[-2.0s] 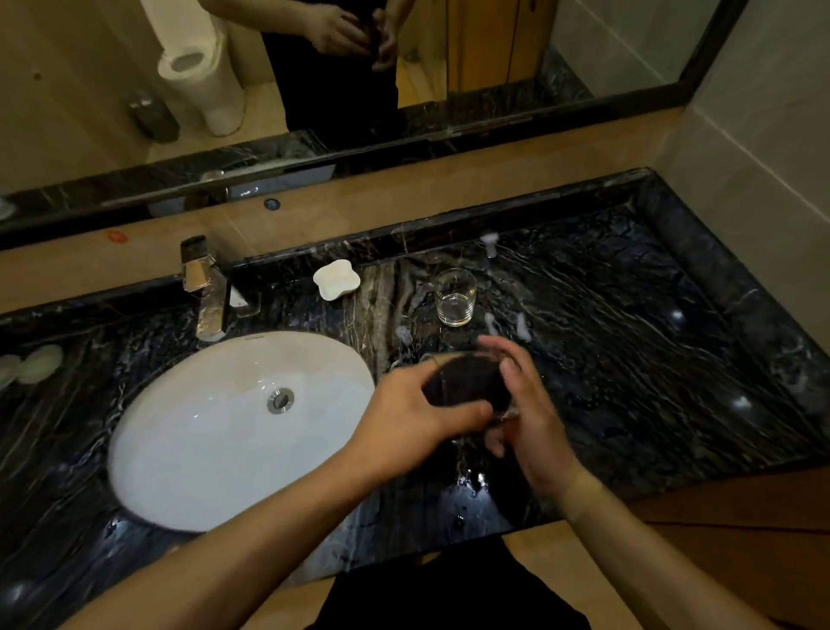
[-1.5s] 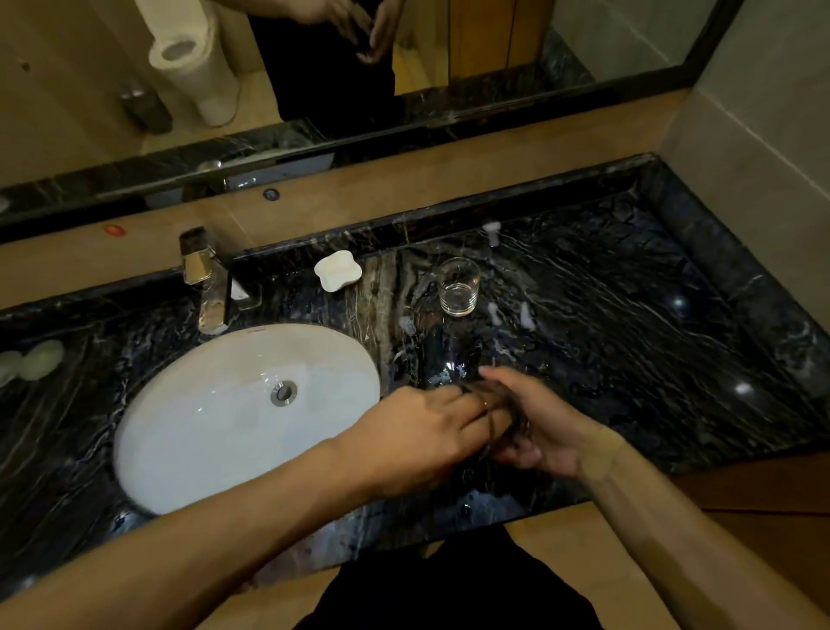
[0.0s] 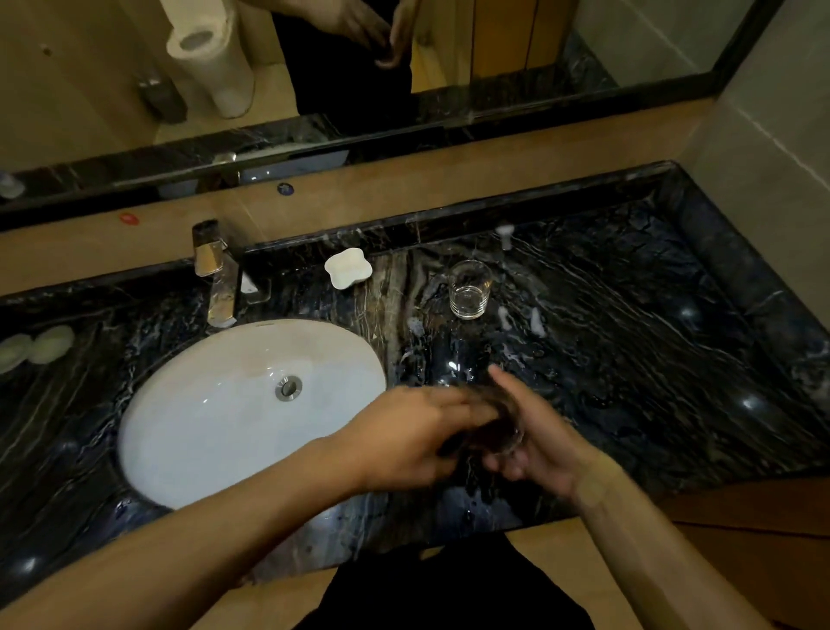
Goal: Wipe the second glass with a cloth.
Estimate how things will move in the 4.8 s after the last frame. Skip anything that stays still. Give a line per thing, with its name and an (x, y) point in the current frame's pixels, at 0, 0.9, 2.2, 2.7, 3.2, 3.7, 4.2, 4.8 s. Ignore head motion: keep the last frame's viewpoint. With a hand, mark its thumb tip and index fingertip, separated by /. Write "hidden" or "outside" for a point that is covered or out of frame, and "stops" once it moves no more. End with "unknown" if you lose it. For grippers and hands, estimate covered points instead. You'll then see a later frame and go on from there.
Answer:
clear drinking glass: (493, 421) (467, 404) (477, 406) (465, 411) (464, 407) (475, 435) (482, 431) (485, 464)
dark navy cloth: (477, 429) (452, 401) (451, 406) (441, 409) (443, 401) (457, 433) (469, 445) (456, 467)
left hand: (459, 454)/(503, 404) (473, 427)/(480, 401) (469, 439)/(476, 389) (469, 416)/(471, 403) (471, 421)/(471, 401) (464, 455)/(481, 409) (460, 467)/(490, 414) (451, 499)/(483, 442)
right hand: (484, 366)/(460, 408) (490, 390)/(485, 365) (477, 381)/(472, 373) (470, 404)/(470, 371) (468, 397)/(466, 365) (470, 385)/(447, 406) (470, 384)/(448, 424) (475, 512)/(444, 447)

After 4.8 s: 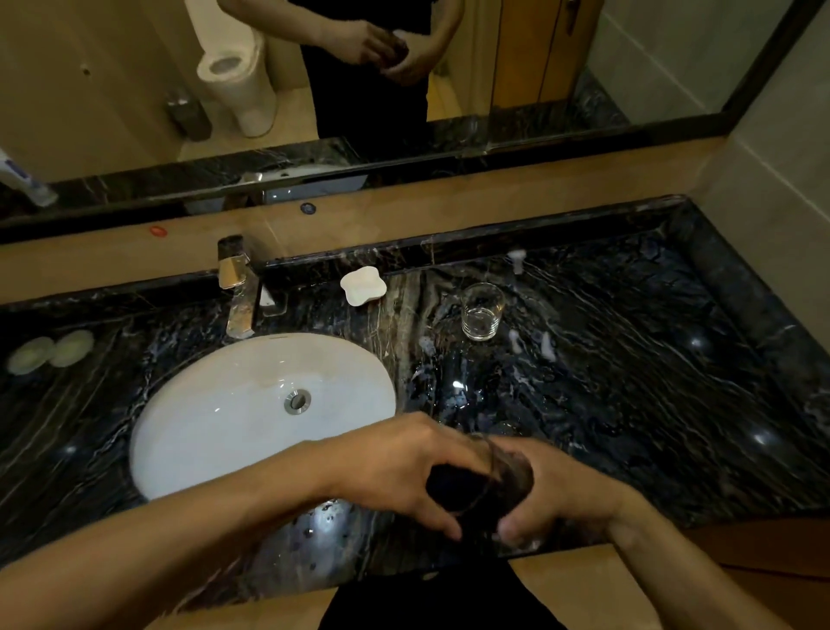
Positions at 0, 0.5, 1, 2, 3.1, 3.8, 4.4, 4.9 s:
clear drinking glass: (498, 486) (506, 422) (495, 435) (497, 423) (489, 419) (470, 403) (503, 426) (504, 386)
dark navy cloth: (469, 487) (453, 408) (458, 406) (442, 385) (453, 382) (428, 358) (464, 402) (470, 416)
left hand: (464, 519)/(497, 463) (482, 434)/(457, 387) (477, 393)/(483, 373) (464, 382)/(457, 348) (463, 369)/(466, 339) (429, 328)/(435, 312) (479, 404)/(477, 369) (471, 400)/(468, 363)
right hand: (488, 533)/(456, 467) (481, 408)/(499, 373) (495, 390)/(472, 380) (509, 387)/(466, 381) (466, 388)/(455, 379) (501, 371)/(463, 359) (511, 369)/(448, 375) (508, 347)/(477, 355)

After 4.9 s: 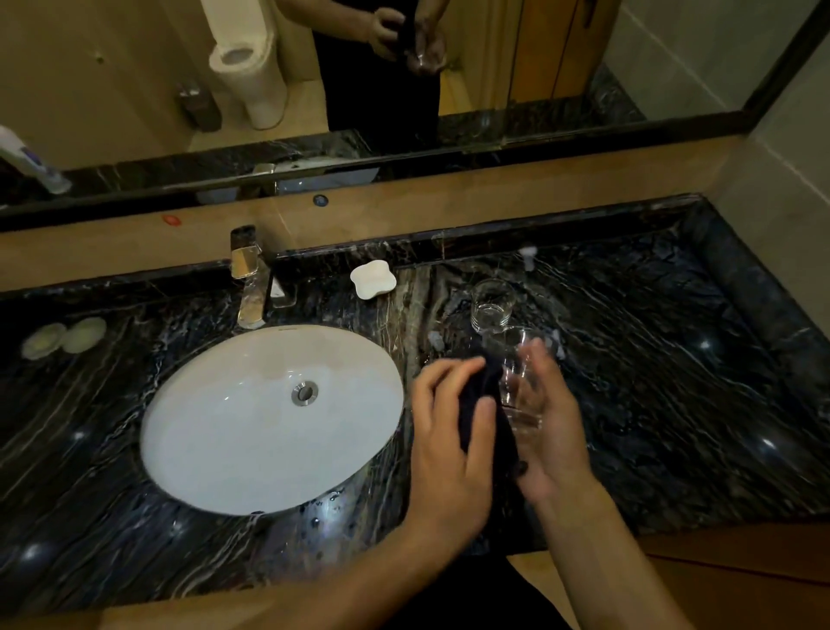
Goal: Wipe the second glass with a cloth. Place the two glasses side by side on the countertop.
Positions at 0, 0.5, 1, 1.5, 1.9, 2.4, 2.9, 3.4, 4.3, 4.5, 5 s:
clear drinking glass: (516, 381) (494, 396) (500, 394) (495, 396) (496, 389) (492, 392) (498, 402) (480, 388) (487, 393) (521, 370) (547, 417)
dark navy cloth: (482, 409) (448, 365) (461, 370) (449, 370) (447, 384) (449, 367) (466, 371) (454, 438) (446, 430) (432, 464) (426, 277)
left hand: (484, 394)/(482, 356) (442, 335)/(453, 319) (489, 359)/(475, 323) (467, 362)/(454, 325) (472, 382)/(456, 342) (465, 354)/(458, 323) (471, 350)/(473, 318) (450, 382)/(493, 379) (437, 386)/(478, 396) (426, 416)/(454, 431) (420, 296)/(432, 267)
right hand: (523, 342)/(489, 349) (499, 375)/(500, 335) (496, 342)/(469, 354) (511, 345)/(463, 357) (518, 342)/(453, 361) (490, 350)/(459, 356) (479, 358)/(464, 354) (435, 427)/(482, 344) (449, 426)/(488, 352) (479, 391)/(526, 331) (509, 426)/(555, 391)

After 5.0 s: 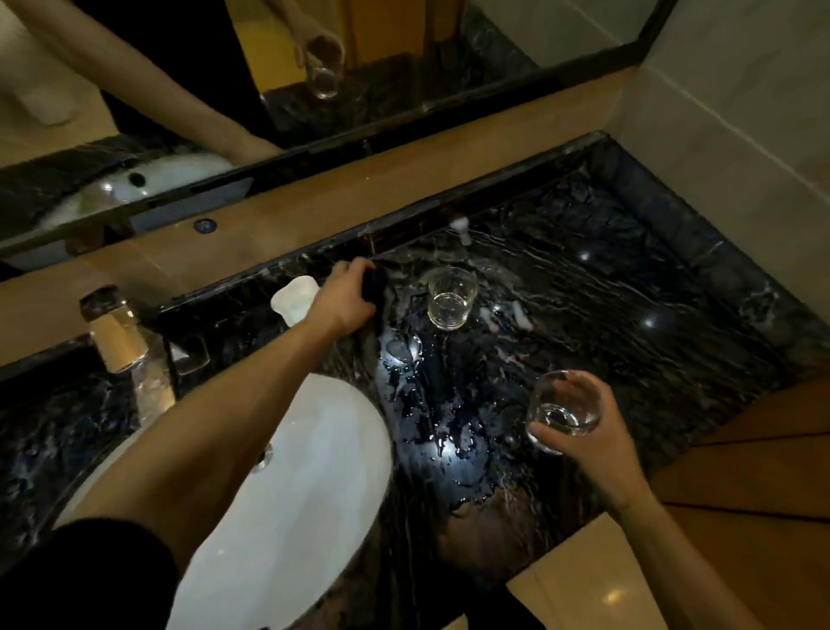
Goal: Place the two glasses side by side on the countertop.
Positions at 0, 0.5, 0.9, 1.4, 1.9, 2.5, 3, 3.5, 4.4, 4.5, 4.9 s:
clear drinking glass: (564, 410) (575, 432) (623, 452) (647, 476) (536, 600) outside outside outside outside outside outside
clear drinking glass: (450, 299) (450, 299) (451, 301) (473, 427) outside outside outside outside outside outside outside
left hand: (369, 309)/(370, 271) (452, 339)/(418, 257) (475, 316)/(440, 274) (514, 457)/(468, 393) outside outside outside outside outside outside outside
right hand: (532, 435)/(558, 378) (540, 455)/(570, 399) (582, 472)/(615, 413) (611, 520)/(636, 438) outside/(512, 559) outside outside outside outside outside outside

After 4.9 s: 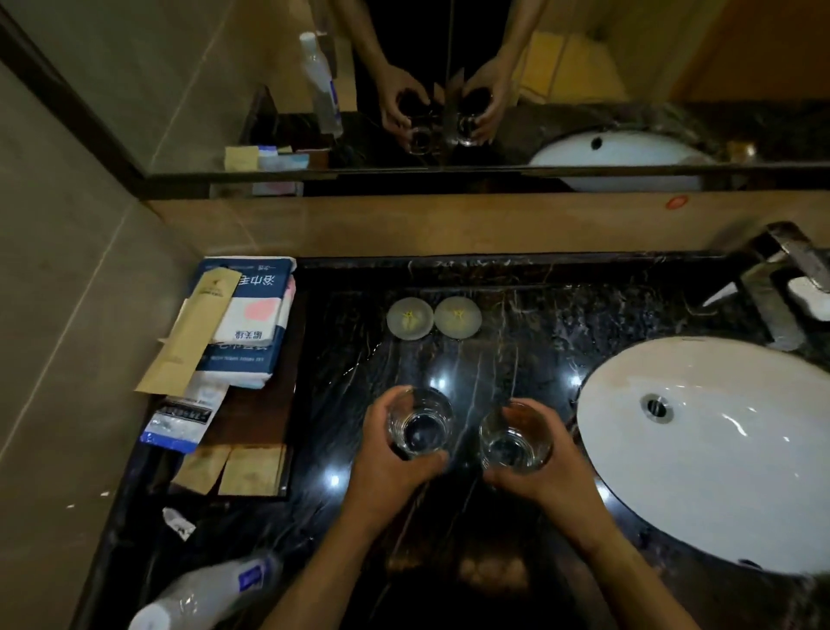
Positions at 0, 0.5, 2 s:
clear drinking glass: (515, 439) (478, 343) (461, 298)
clear drinking glass: (419, 423) (398, 340) (408, 300)
left hand: (449, 463)/(415, 390) (427, 366)/(391, 317) (428, 324)/(403, 282)
right hand: (481, 482)/(508, 407) (448, 379)/(473, 318) (438, 320)/(462, 278)

